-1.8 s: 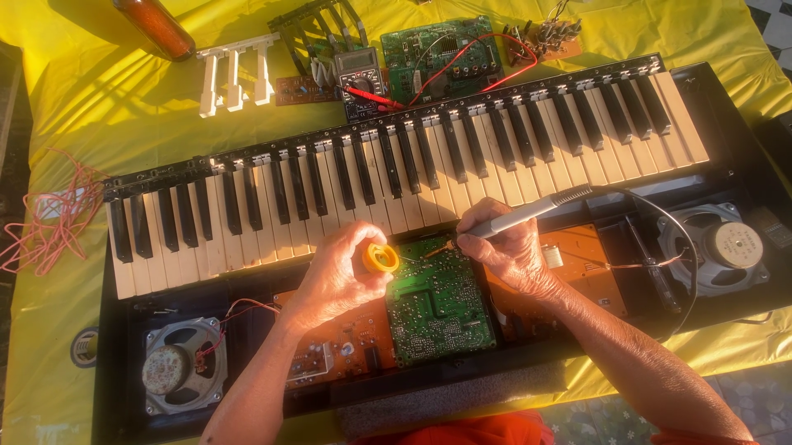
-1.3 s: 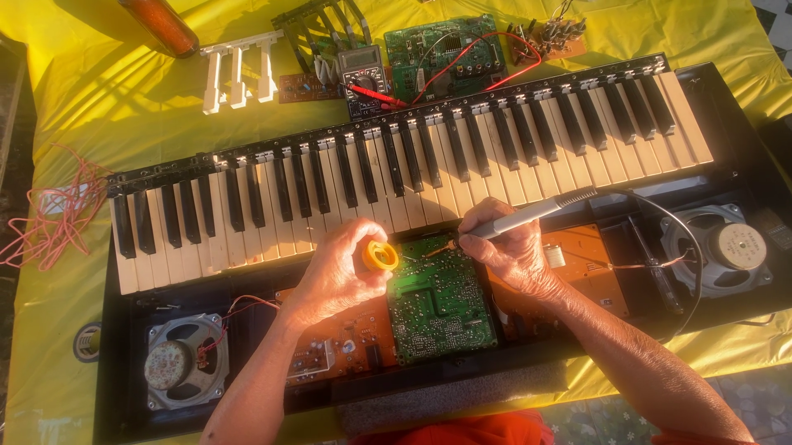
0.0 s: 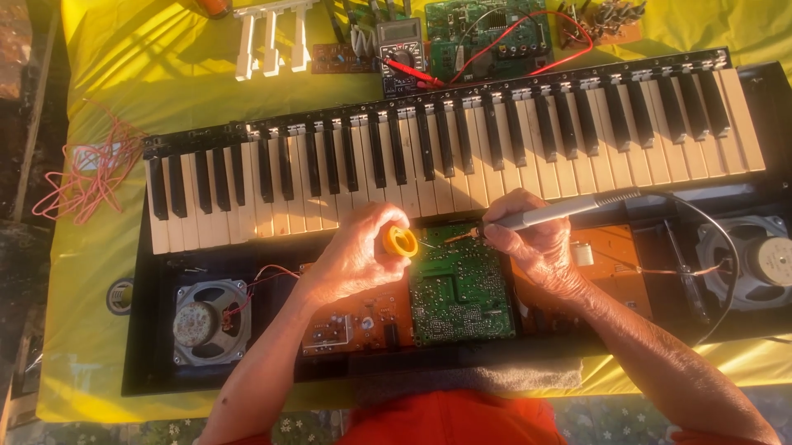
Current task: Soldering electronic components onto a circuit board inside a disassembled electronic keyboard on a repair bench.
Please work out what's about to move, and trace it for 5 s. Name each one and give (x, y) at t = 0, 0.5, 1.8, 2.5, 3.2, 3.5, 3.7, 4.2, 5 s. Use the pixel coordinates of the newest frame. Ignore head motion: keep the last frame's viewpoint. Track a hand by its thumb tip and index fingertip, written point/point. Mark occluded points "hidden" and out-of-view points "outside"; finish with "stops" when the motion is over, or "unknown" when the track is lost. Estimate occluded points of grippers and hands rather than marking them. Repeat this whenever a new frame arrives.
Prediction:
gray soldering iron: (547, 214) (532, 210) (522, 214) (534, 216) (528, 218) stops
left hand: (403, 266)/(408, 231) (398, 266)/(402, 233) (398, 268)/(398, 241) stops
right hand: (486, 224)/(488, 216) (469, 220)/(471, 217) (473, 228)/(478, 210) (478, 226)/(476, 223) (474, 227)/(471, 224) (473, 230)/(471, 226) stops

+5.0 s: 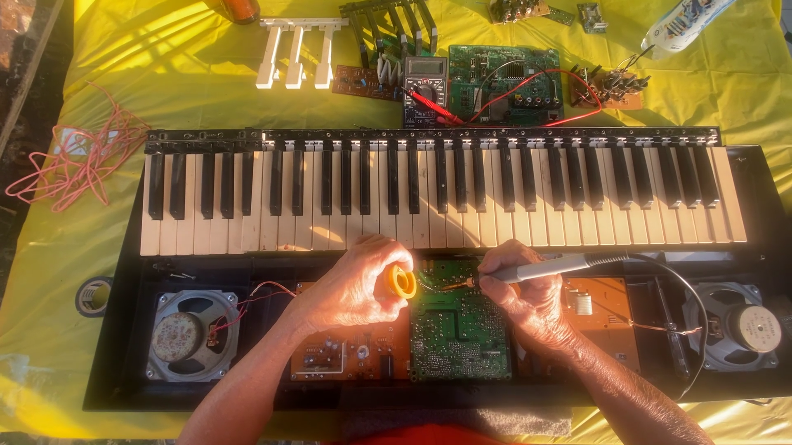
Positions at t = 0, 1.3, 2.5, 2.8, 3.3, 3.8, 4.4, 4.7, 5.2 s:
gray soldering iron: (541, 268) (530, 271) (531, 273) (555, 264) (539, 266) (556, 260) (644, 214) (738, 196) outside
yellow solder wire dispenser: (400, 281) (391, 276) (381, 268) (394, 268) (395, 268) (396, 264) (428, 273) stops
left hand: (399, 309)/(407, 274) (390, 300)/(397, 269) (380, 293)/(388, 261) (393, 291)/(403, 260) (392, 292)/(404, 260) (396, 285)/(404, 249) (431, 286)/(432, 255) (428, 291)/(428, 255) (430, 294)/(428, 259)
right hand: (483, 275)/(485, 272) (474, 278)/(477, 270) (472, 279)/(473, 269) (494, 264)/(495, 257) (481, 268)/(483, 259) (499, 257)/(498, 251) (586, 211)/(575, 204) (686, 182)/(694, 172) (757, 164)/(751, 164)

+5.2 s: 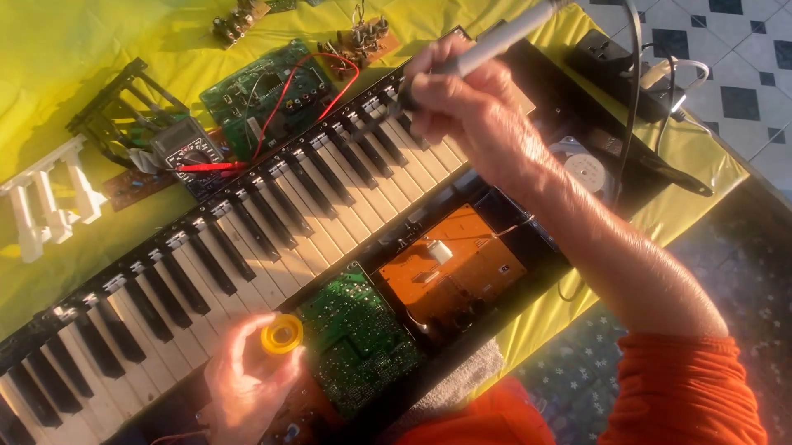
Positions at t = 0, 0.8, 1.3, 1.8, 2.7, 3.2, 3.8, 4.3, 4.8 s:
gray soldering iron: (476, 56) (389, 193) (379, 209) (380, 210) (373, 223) (383, 220) (375, 214) (380, 216) (380, 208)
yellow solder wire dispenser: (282, 334) (282, 325) (279, 329) (282, 330) (279, 330) (290, 330) (284, 323) (292, 321) (305, 316)
left hand: (301, 346)/(273, 320) (303, 335)/(273, 308) (299, 334)/(269, 315) (298, 339)/(276, 319) (296, 332)/(275, 318) (307, 333)/(285, 324) (303, 333)/(288, 334) (312, 330)/(295, 322) (326, 321)/(293, 305)
right hand: (418, 85)/(414, 89) (338, 216)/(334, 212) (353, 226)/(335, 245) (346, 247)/(336, 236) (337, 258)/(328, 248) (354, 253)/(343, 245) (367, 244)/(347, 223) (351, 245)/(349, 226) (347, 242)/(346, 220)

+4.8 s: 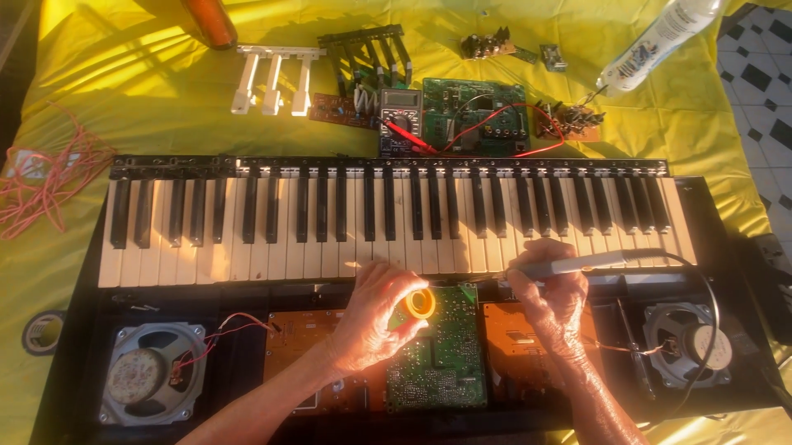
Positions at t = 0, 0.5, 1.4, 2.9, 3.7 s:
gray soldering iron: (567, 265) (560, 267) (545, 272) (540, 294) (582, 279)
yellow solder wire dispenser: (418, 302) (412, 301) (401, 296) (405, 295) (400, 285)
left hand: (426, 316)/(422, 287) (415, 314)/(416, 286) (401, 308)/(407, 281) (410, 309)/(412, 278) (408, 301)/(404, 265)
right hand: (512, 270)/(525, 254) (502, 276)/(506, 268) (489, 280)/(490, 271) (495, 288)/(499, 283) (512, 279)/(521, 268)

